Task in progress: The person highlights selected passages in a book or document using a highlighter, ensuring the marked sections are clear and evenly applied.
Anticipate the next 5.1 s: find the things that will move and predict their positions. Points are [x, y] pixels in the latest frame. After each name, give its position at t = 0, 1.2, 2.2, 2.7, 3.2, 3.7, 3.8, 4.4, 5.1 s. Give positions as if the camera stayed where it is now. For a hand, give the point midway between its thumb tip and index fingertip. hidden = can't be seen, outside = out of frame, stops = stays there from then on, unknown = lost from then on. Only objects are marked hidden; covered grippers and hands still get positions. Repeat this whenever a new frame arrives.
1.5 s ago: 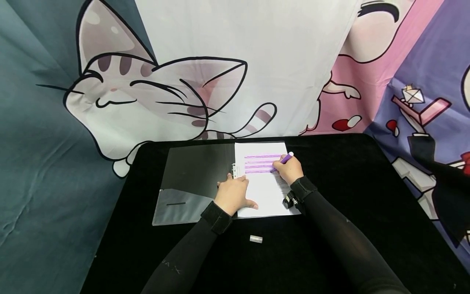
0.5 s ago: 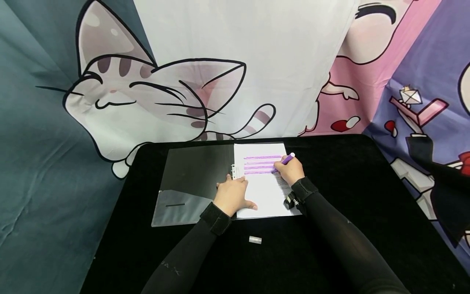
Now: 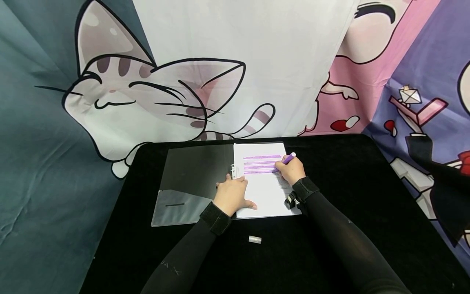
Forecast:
purple highlighter: [286, 161] [289, 161] [293, 161] [294, 161] [295, 161] [297, 162] stops
right hand: [275, 166] [277, 166] [282, 166] [283, 167] [285, 166] stops

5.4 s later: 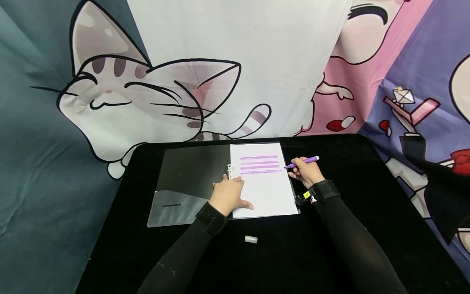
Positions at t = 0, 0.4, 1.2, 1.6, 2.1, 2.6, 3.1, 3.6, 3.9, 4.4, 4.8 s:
purple highlighter: [303, 163] [313, 163] [316, 165] [314, 162] [315, 162] [315, 163] [315, 163] [315, 164] [315, 165] [312, 165] [311, 164]
white page with four purple highlighted lines: [261, 180] [261, 180] [261, 180] [261, 180] [261, 180] [261, 177] [262, 178] [223, 167] [213, 180] [209, 179] [209, 179]
left hand: [242, 194] [248, 200] [256, 208] [259, 207] [284, 204] [286, 204] [282, 195] [208, 193] [182, 209] [244, 189] [244, 190]
right hand: [287, 163] [300, 159] [304, 159] [303, 157] [302, 155] [303, 156] [303, 157] [302, 157] [304, 160] [299, 161] [300, 162]

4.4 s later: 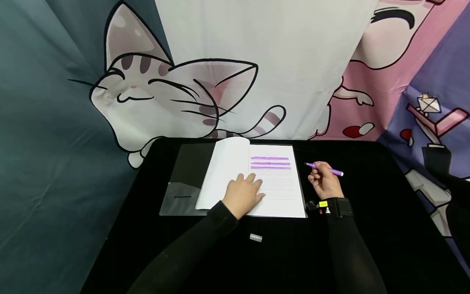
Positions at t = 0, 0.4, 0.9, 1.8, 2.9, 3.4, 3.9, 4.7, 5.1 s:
purple highlighter: [325, 169] [323, 168] [274, 158] [265, 163] [265, 162] [266, 162] [268, 162] stops
right hand: [311, 164] [312, 166] [263, 160] [254, 167] [254, 167] [256, 167] stops

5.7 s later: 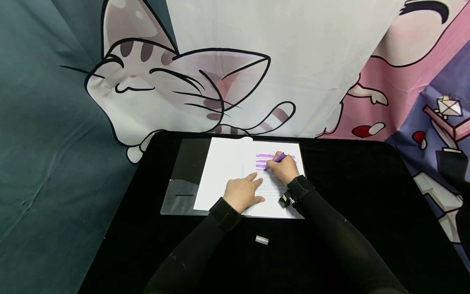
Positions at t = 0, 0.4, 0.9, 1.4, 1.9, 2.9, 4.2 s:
purple highlighter: [278, 160] [279, 160] [280, 161] [282, 160] [283, 160] [287, 160] [291, 161]
right hand: [267, 165] [267, 165] [269, 165] [271, 165] [271, 165] [275, 165] [278, 166]

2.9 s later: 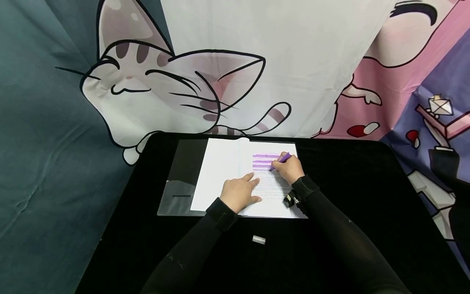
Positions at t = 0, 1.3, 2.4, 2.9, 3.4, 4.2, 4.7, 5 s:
purple highlighter: [283, 160] [287, 161] [291, 161] [293, 160] [295, 161] [297, 161] stops
right hand: [271, 165] [275, 167] [278, 166] [281, 166] [282, 166] [285, 166] stops

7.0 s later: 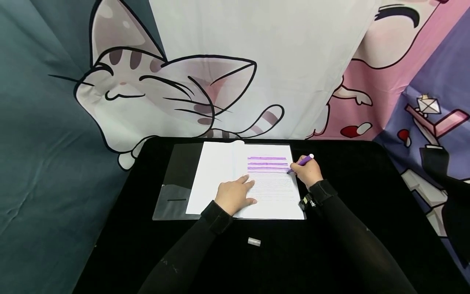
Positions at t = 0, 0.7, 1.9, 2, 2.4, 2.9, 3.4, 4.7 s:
purple highlighter: [301, 163] [303, 164] [262, 163] [262, 164] [261, 165] [260, 165] [261, 164] [265, 164]
right hand: [290, 168] [291, 168] [250, 168] [250, 169] [249, 170] [250, 170] [250, 169] [255, 168]

